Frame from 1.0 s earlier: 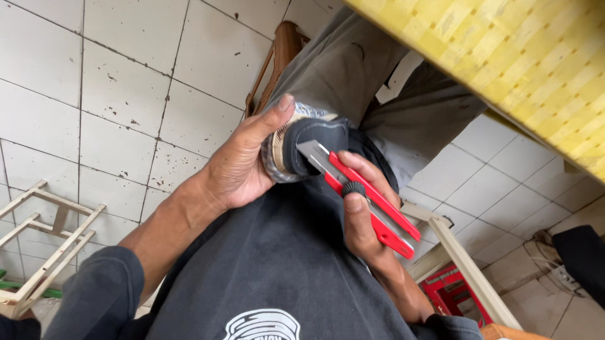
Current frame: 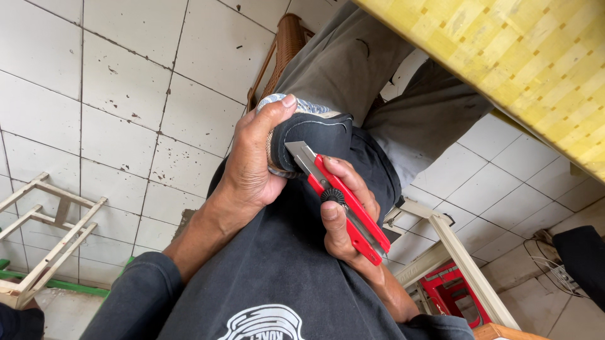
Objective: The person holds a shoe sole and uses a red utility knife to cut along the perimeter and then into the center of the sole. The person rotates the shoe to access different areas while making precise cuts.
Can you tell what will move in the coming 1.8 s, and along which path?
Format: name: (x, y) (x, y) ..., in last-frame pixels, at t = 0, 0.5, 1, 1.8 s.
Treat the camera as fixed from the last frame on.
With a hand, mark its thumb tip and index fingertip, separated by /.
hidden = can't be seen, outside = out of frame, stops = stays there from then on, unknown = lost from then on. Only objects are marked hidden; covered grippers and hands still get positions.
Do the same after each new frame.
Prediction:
red utility knife: (338, 200) (340, 200) (343, 199) (359, 190)
left hand: (295, 106)/(297, 117) (296, 101)/(297, 113) (296, 102)/(297, 111) (309, 89)/(316, 108)
right hand: (326, 210)/(332, 168) (326, 210)/(330, 168) (329, 212)/(328, 170) (349, 202)/(346, 162)

